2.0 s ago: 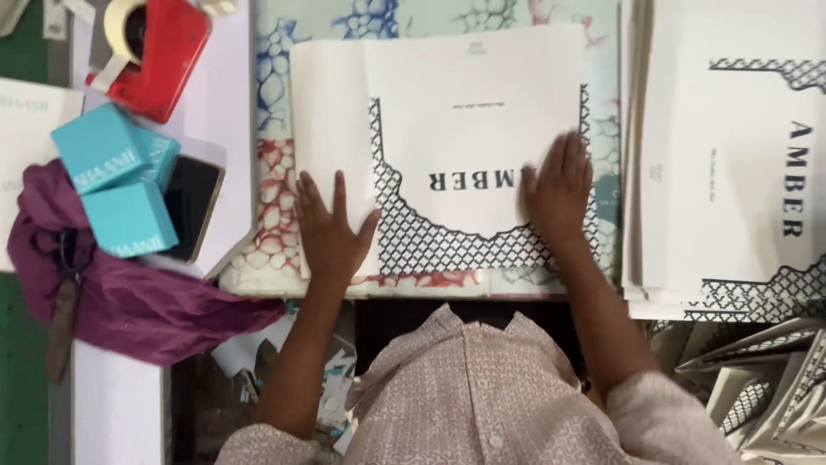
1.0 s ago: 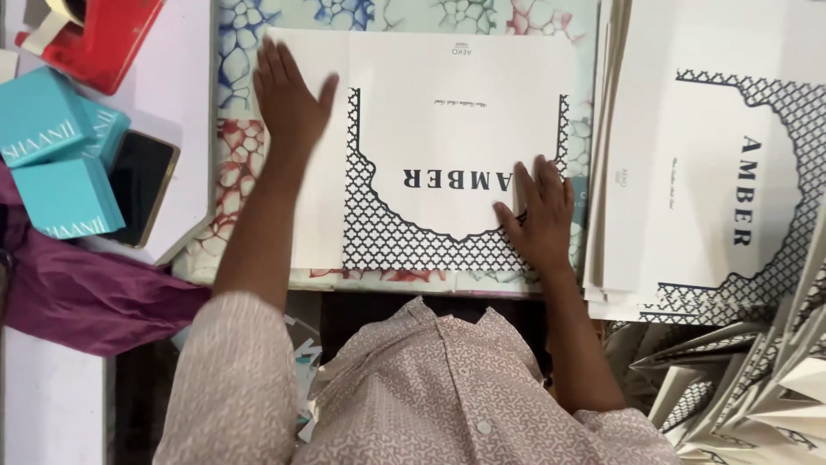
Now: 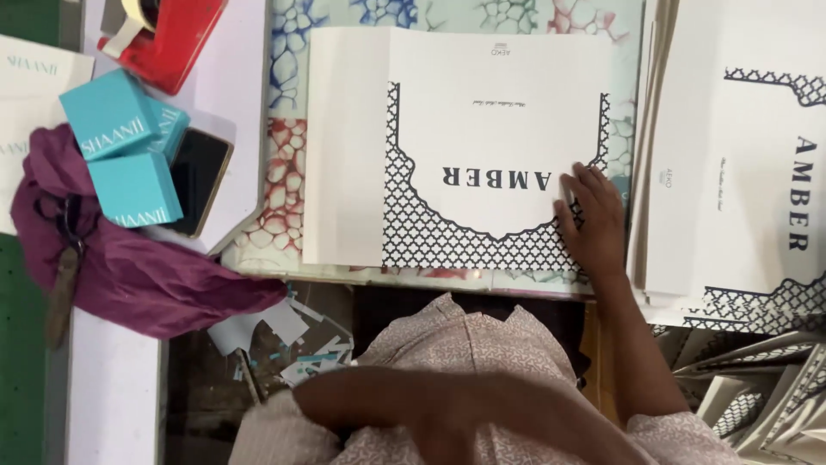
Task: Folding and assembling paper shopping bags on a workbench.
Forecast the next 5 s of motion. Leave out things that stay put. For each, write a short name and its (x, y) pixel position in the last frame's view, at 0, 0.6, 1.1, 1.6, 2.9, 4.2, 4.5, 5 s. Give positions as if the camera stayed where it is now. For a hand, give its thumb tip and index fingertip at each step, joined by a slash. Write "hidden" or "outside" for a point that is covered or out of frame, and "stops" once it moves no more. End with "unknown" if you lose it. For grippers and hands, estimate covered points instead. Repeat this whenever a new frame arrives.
white AMBER paper bag with black lattice pattern: (462, 151) (462, 151) (462, 151) (462, 151) (499, 149) (485, 141) (487, 138) (486, 126)
left hand: (432, 245)/(434, 221) (397, 245)/(388, 218) (375, 253)/(359, 223) (436, 241)/(410, 198) (399, 205)/(401, 198) (447, 63)/(426, 19) (453, 67)/(433, 27) (403, 174)/(363, 151)
right hand: (559, 201)/(566, 177) (560, 193)/(566, 174) (560, 189)/(565, 171) (560, 181)/(564, 164) (614, 192)/(632, 170) (517, 99)/(559, 59) (515, 192)/(549, 158) (557, 183)/(580, 164)

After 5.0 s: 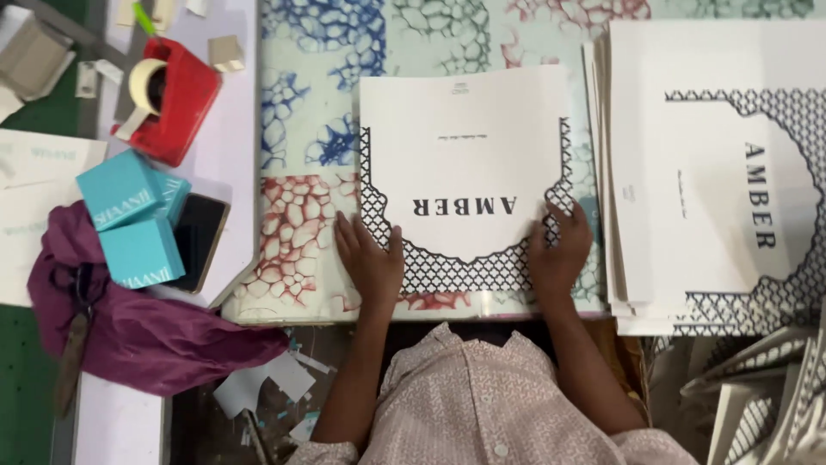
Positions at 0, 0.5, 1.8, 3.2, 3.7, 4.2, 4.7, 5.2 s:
white AMBER paper bag with black lattice pattern: (465, 185) (482, 154) (431, 218) (427, 219) (415, 225) (411, 201) (408, 202) (411, 178)
left hand: (397, 233)/(359, 217) (358, 206)/(349, 202) (458, 242)/(430, 165) (460, 204)/(454, 185) (536, 302)/(499, 262) (493, 285)/(499, 255) (474, 307)/(477, 285) (450, 239)/(442, 204)
right hand: (538, 227)/(555, 208) (610, 220)/(624, 214) (547, 228)/(555, 199) (494, 294)/(505, 255) (493, 325)/(496, 312) (505, 282)/(512, 278) (512, 300)/(495, 271) (477, 242)/(483, 193)

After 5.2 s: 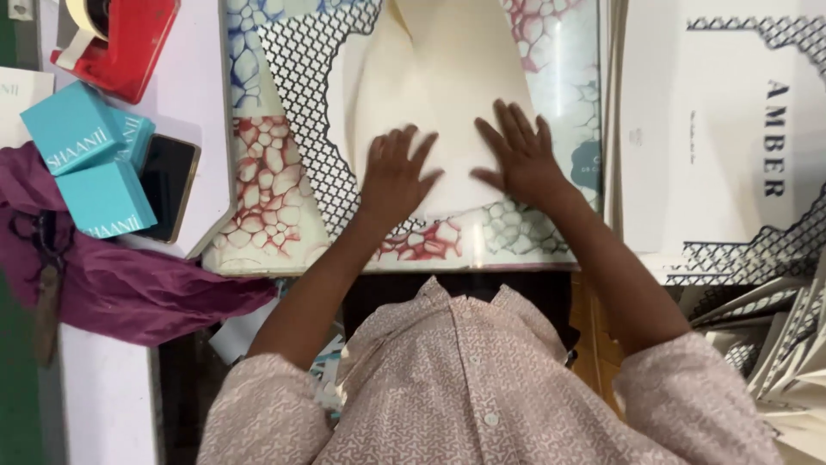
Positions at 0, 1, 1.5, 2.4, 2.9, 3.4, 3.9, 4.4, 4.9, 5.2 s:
white AMBER paper bag with black lattice pattern: (400, 110) (414, 125) (408, 116) (417, 177) (440, 214) (445, 195) (442, 194) (441, 203) (436, 206) (436, 191)
left hand: (445, 180)/(437, 140) (429, 171)/(430, 143) (402, 147)/(399, 118) (404, 47)/(428, 6) (457, 88)/(464, 81) (453, 72)/(458, 69) (465, 70)/(469, 68) (451, 142)/(442, 101) (466, 157)/(464, 105) (454, 123)/(439, 87)
right hand: (476, 182)/(483, 126) (453, 150)/(442, 112) (407, 174)/(410, 139) (434, 219)/(435, 191) (487, 46)/(491, 37) (519, 105)/(521, 71) (511, 97)/(532, 68) (491, 137)/(501, 101) (478, 130)/(474, 90) (487, 111)/(489, 84)

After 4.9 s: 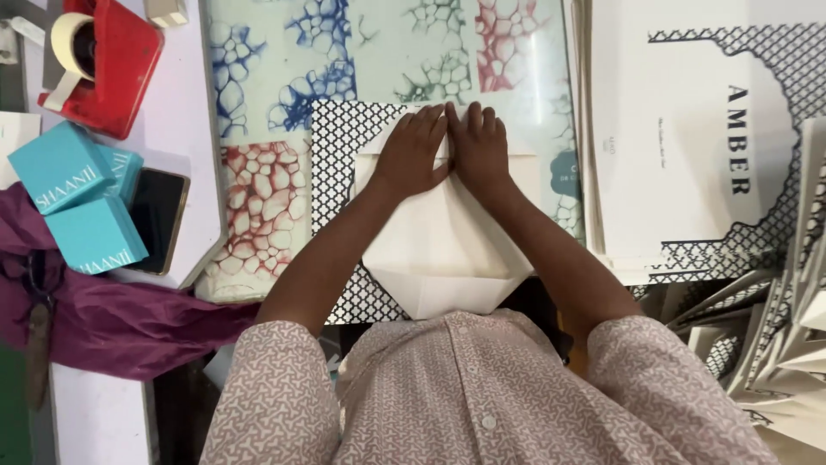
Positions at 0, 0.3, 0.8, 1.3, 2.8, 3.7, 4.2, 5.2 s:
white AMBER paper bag with black lattice pattern: (423, 213) (423, 199) (425, 207) (423, 242) (455, 244) (433, 228) (435, 221) (419, 199)
left hand: (450, 164)/(444, 115) (436, 132)/(420, 98) (408, 103)/(406, 104) (470, 172)/(466, 159) (495, 178)/(482, 137) (459, 183)/(456, 141) (413, 131)/(395, 123) (423, 140)/(375, 107)
right hand: (460, 139)/(453, 100) (468, 120)/(467, 95) (463, 109)/(483, 104) (499, 162)/(501, 133) (511, 178)/(511, 138) (468, 154)/(477, 119) (509, 180)/(515, 146) (468, 203)/(474, 170)

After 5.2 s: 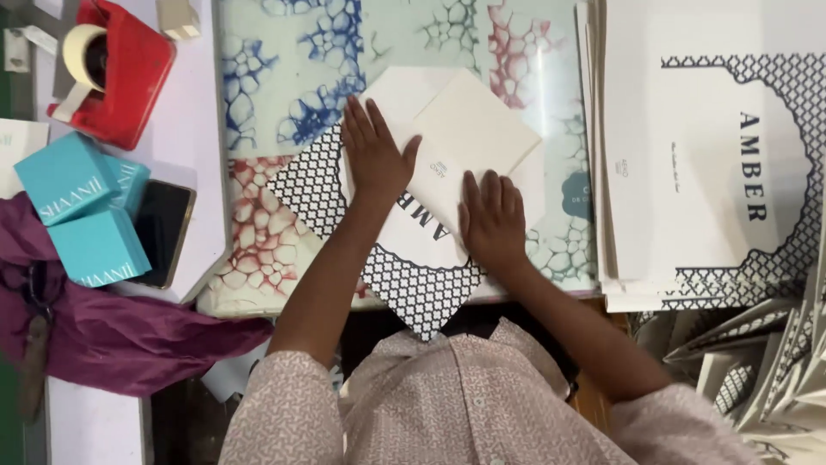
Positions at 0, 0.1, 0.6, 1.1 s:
left hand: (419, 134)/(371, 98) (426, 131)/(369, 98) (355, 147)/(368, 153) (339, 155)/(362, 161)
right hand: (462, 204)/(471, 171) (459, 204)/(465, 174) (488, 284)/(501, 261) (488, 282)/(500, 278)

